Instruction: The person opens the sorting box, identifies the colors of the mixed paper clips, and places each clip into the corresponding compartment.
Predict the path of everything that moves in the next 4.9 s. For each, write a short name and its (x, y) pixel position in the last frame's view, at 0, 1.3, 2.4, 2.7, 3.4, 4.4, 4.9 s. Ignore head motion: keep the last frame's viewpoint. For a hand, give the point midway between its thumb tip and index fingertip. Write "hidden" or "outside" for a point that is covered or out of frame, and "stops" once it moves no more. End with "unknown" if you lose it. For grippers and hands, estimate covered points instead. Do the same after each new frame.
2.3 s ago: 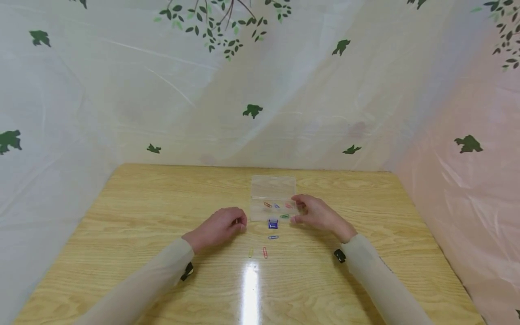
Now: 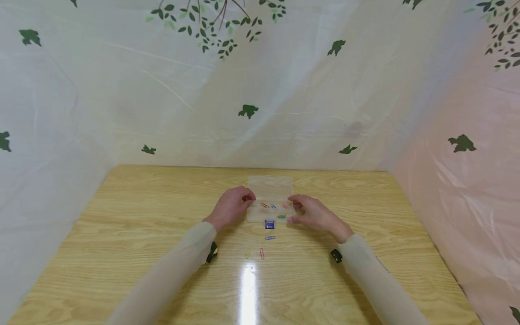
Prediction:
right hand: (289, 209) (289, 209) (293, 208) (290, 214) (276, 227) (269, 238) (269, 240)

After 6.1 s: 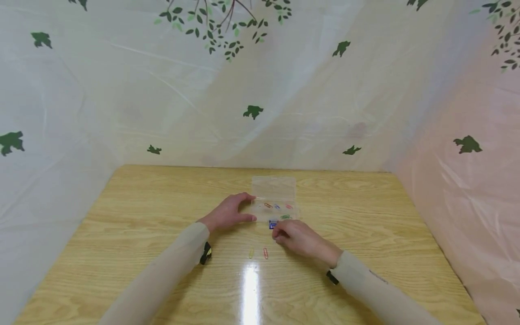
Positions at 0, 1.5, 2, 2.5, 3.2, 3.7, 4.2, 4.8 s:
right hand: (276, 239) (281, 207) (282, 203) (281, 199) (279, 200) (278, 202) (280, 200) (280, 198)

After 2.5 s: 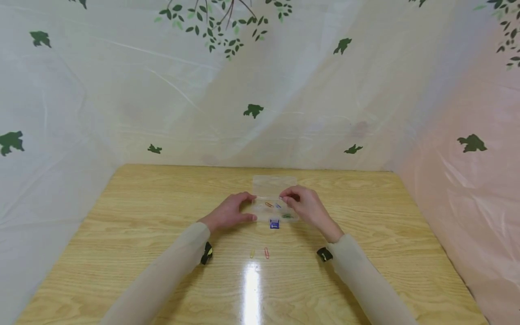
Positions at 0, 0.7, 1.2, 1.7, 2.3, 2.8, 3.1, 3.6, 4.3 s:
right hand: (282, 198) (280, 199) (279, 201) (281, 199) (281, 197) (278, 208) (274, 220) (267, 237) (262, 251)

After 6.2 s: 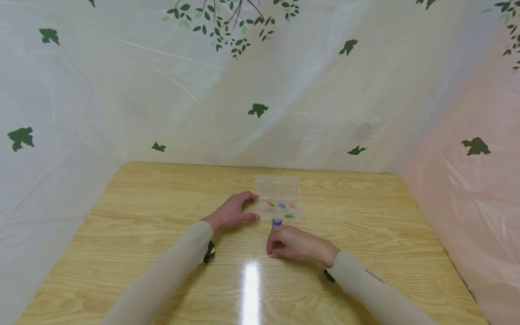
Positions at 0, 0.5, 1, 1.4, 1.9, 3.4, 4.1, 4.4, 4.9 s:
pink paper clip: (270, 255) (270, 255) (272, 251) (275, 238) (279, 222) (295, 196) (293, 202) stops
right hand: (271, 256) (272, 255) (273, 249) (278, 238) (283, 223) (297, 196) (298, 200) stops

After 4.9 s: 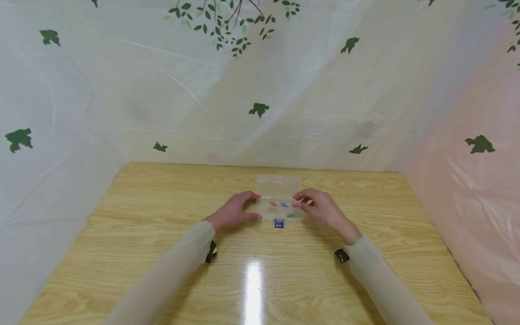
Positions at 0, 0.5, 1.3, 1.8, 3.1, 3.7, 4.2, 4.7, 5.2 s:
yellow paper clip: (256, 252) (256, 252) (256, 252) (256, 252) (255, 252) (256, 253) (261, 248) (268, 236) (270, 223)
right hand: (297, 202) (285, 214) (262, 239) (256, 247) (258, 252) (259, 252) (264, 246) (270, 233) (272, 222)

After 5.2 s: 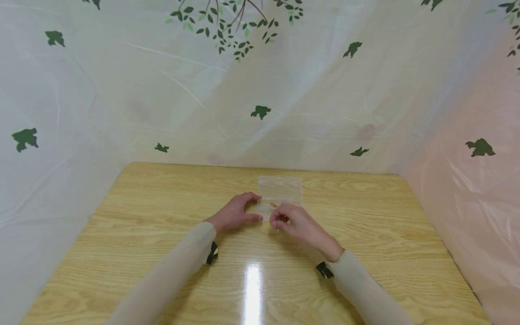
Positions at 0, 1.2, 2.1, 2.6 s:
yellow paper clip: (271, 226) (269, 213) (268, 213) (272, 210)
right hand: (273, 224) (271, 210) (270, 213) (277, 209)

